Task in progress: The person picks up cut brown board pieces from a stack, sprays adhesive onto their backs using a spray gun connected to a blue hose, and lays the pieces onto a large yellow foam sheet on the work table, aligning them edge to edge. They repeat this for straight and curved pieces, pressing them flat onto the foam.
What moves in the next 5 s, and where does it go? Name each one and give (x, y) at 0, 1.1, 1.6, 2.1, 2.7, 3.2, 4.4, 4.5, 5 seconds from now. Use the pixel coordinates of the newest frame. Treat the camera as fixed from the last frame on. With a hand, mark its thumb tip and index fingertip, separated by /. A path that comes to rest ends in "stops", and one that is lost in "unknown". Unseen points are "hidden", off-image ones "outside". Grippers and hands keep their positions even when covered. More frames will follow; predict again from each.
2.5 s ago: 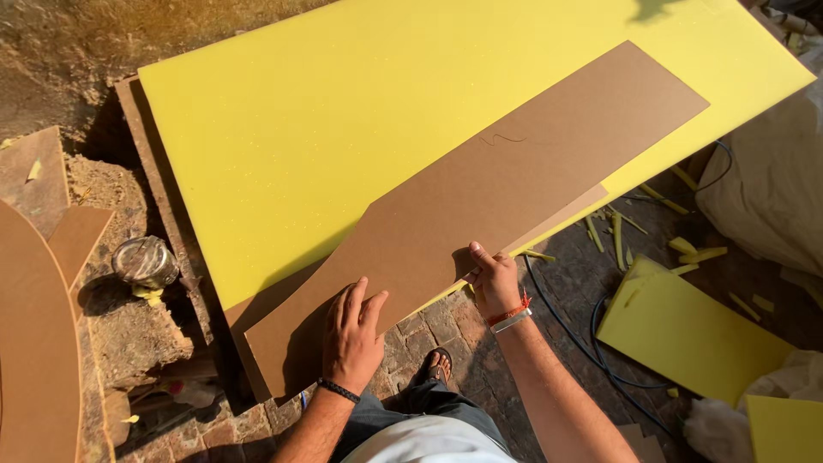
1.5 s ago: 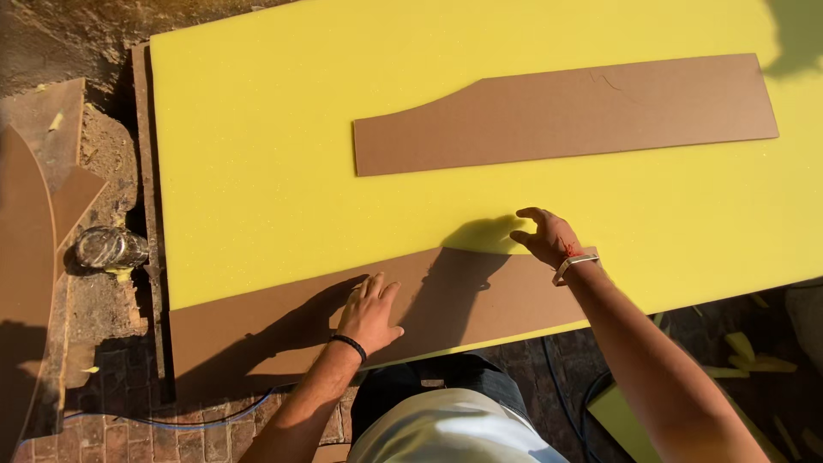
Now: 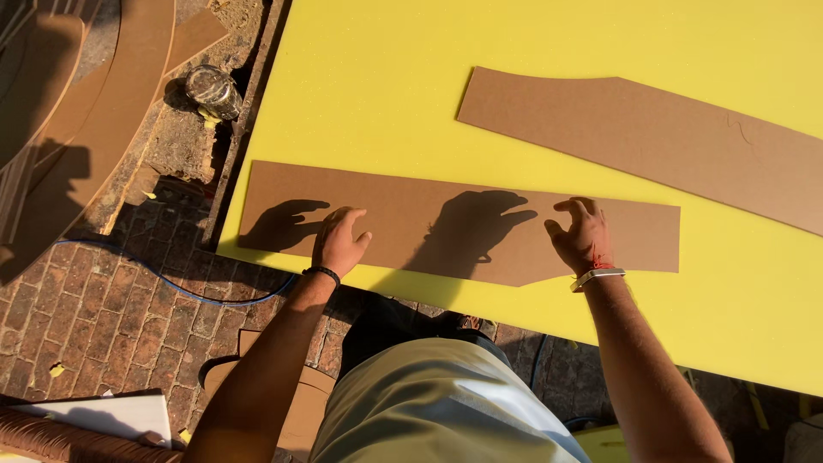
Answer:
long brown board with tapered end: (675, 139) (675, 139) (675, 139) (674, 182) (674, 201) (686, 208) (715, 164) (672, 217) (472, 273)
long brown board with tapered end: (457, 229) (416, 245) (451, 248) (451, 248) (451, 248) (422, 262) (521, 101) stops
left hand: (368, 234)/(361, 211) (336, 232)/(348, 199) (444, 181)/(440, 145) (483, 148)/(472, 159) (474, 177)/(453, 193) (429, 229)/(418, 210) (410, 209)/(404, 202) (357, 203)/(365, 202) (260, 241)/(252, 228)
right hand: (550, 223)/(558, 209) (390, 292)/(404, 286) (526, 295)/(532, 292) (615, 271)/(648, 271) (663, 228)/(685, 202) (664, 236)/(666, 203) outside (739, 251)/(750, 250) (492, 306)/(486, 312)

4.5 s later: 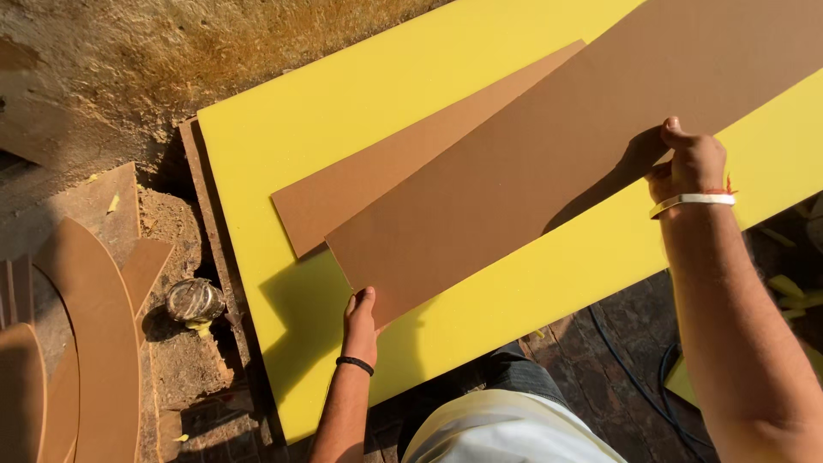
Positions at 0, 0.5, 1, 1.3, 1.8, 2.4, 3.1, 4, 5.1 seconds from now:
long brown board with tapered end: (604, 135) (497, 281) (435, 196) (422, 203) stops
metal spray gun with cup: (195, 305) (195, 305) (195, 305) (195, 305) (204, 286) (195, 306) (200, 245) (506, 151) (594, 165)
blue air hose: hidden outside outside outside outside outside (263, 418) (399, 364) (481, 385)
left hand: (368, 293)/(372, 288) (303, 390)/(287, 385) (275, 310)/(274, 302) (293, 324)/(272, 320) (240, 285)/(179, 276) (225, 311)/(182, 296) (199, 261)/(119, 206) (361, 360)/(341, 361) (413, 368)/(394, 364)
right hand: (671, 123)/(676, 118) (533, 296)/(532, 304) (466, 194)/(466, 190) (426, 245)/(422, 243) (347, 310)/(346, 306) (334, 369)/(339, 363) (254, 312)/(270, 274) (484, 210)/(489, 198) (573, 229)/(573, 209)

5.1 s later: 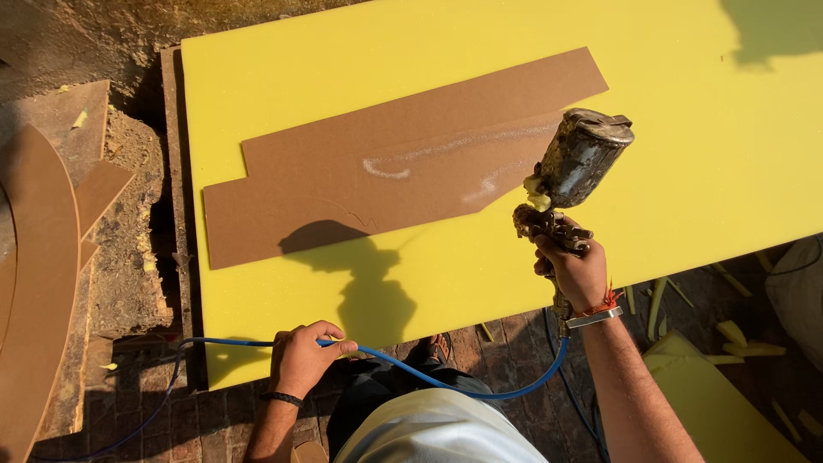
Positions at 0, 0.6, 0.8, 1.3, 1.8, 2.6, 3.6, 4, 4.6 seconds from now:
metal spray gun with cup: (572, 177) (280, 177) (276, 174) (361, 205) (527, 203) (605, 170) (174, 198) (147, 212) (127, 225)
blue air hose: (418, 374) (308, 395) (284, 399) (294, 392) (375, 382) (411, 370) (226, 392) outside outside
left hand: (355, 345)/(339, 338) (249, 379)/(237, 369) (229, 379)/(220, 369) (262, 360)/(249, 343) (329, 349)/(316, 335) (355, 342)/(342, 330) (237, 345)/(230, 307) (199, 288)/(185, 271) (230, 234)/(215, 218)
right hand: (539, 238)/(544, 219) (316, 243)/(322, 219) (310, 241)/(319, 218) (376, 274)/(394, 243) (505, 264)/(518, 243) (560, 228)/(567, 213) (220, 256)/(241, 237) (215, 306)/(232, 286) (412, 280)/(422, 274)

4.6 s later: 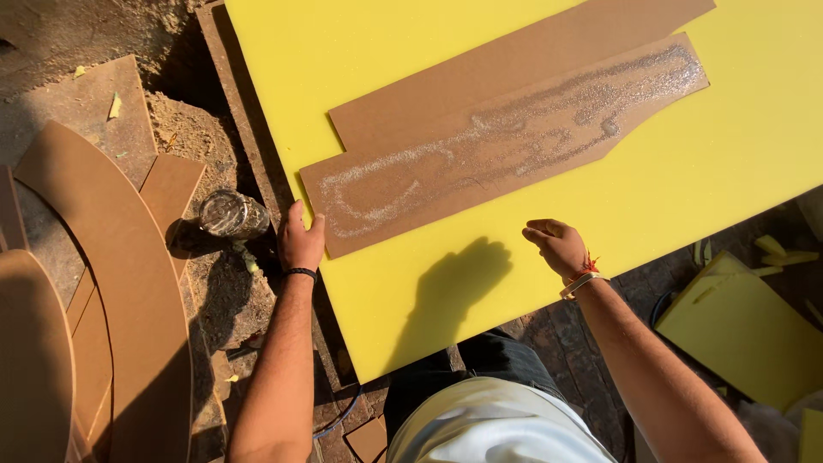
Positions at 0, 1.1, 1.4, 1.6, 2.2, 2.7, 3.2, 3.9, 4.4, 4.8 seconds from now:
long brown board with tapered end: (508, 148) (542, 171) (561, 192) (560, 203) (560, 215) (541, 232) (543, 234) (548, 230) (549, 234) (543, 239)
left hand: (320, 212)/(299, 196) (282, 276)/(295, 276) (326, 276)/(327, 271) (353, 305)/(345, 297) (328, 310)/(327, 296) (327, 314)/(315, 295) (337, 320)/(323, 296) (344, 316)/(332, 294) stops
right hand: (527, 232)/(529, 225) (644, 131)/(636, 144) (652, 161)/(649, 169) (647, 191)/(647, 197) (602, 237)/(609, 237) (591, 263)/(602, 264) (598, 262)/(610, 262) (606, 262)/(618, 262) (603, 264)/(615, 263) (598, 263)/(608, 263)

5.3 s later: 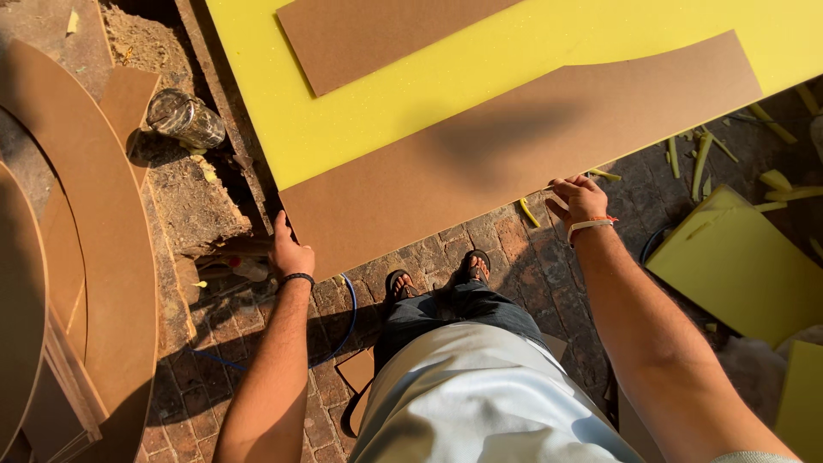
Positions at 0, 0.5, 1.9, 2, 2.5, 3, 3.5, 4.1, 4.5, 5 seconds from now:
long brown board with tapered end: (521, 144) (505, 163) (499, 158) stops
long brown board with tapered end: (392, 26) (392, 26) (392, 26) (392, 26) (392, 26) (392, 26) (392, 26) (392, 26) outside outside
left hand: (303, 246)/(279, 208) (299, 256)/(272, 220) (549, 179)/(528, 111) (548, 180)/(525, 112) (533, 175)/(512, 122) (464, 186)/(414, 136) (354, 187)/(317, 163) (352, 155)/(311, 117) (315, 83)/(314, 99) (362, 128)/(367, 137)
right hand: (557, 178)/(565, 179) (551, 189)/(558, 189) (650, 137)/(667, 103) (640, 135)/(667, 89) (636, 137)/(644, 94) (544, 146)/(533, 106) (482, 170)/(490, 145) (480, 179)/(500, 168) (477, 184)/(497, 171) (540, 59)/(541, 7)

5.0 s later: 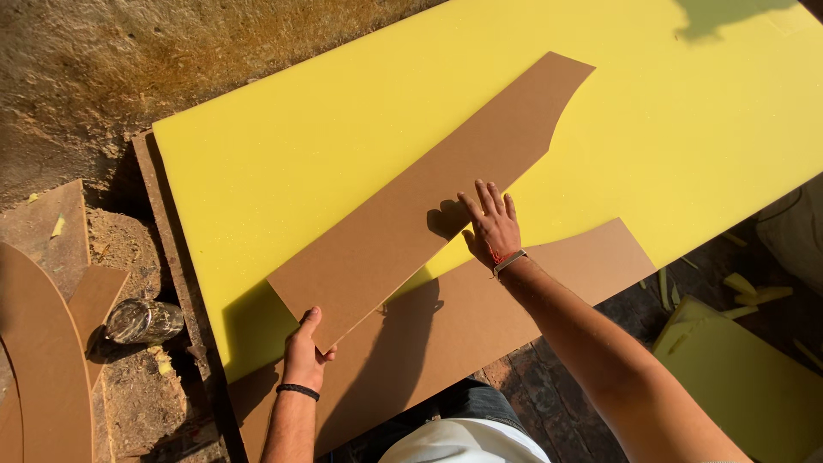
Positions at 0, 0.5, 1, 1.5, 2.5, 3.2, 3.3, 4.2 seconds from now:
long brown board with tapered end: (437, 193) (425, 216) (406, 209) stops
metal spray gun with cup: (144, 324) (144, 324) (144, 324) (162, 301) (343, 162) (538, 117) (568, 113) (528, 169)
blue air hose: outside outside outside outside (332, 377) (421, 357) (430, 355) (441, 392)
left hand: (315, 309)/(323, 311) (233, 350)/(272, 338) (221, 383)/(221, 380) (190, 301)/(125, 283) (325, 421)/(324, 432) (345, 382)/(330, 396) (347, 385)/(332, 398) (357, 374)/(340, 371)
right hand: (472, 233)/(463, 197) (380, 213)/(387, 188) (346, 235)/(345, 212) (291, 349)/(299, 326) (322, 231)/(331, 221) (503, 175)/(508, 174) (528, 168)/(531, 166) (511, 230)/(511, 227)

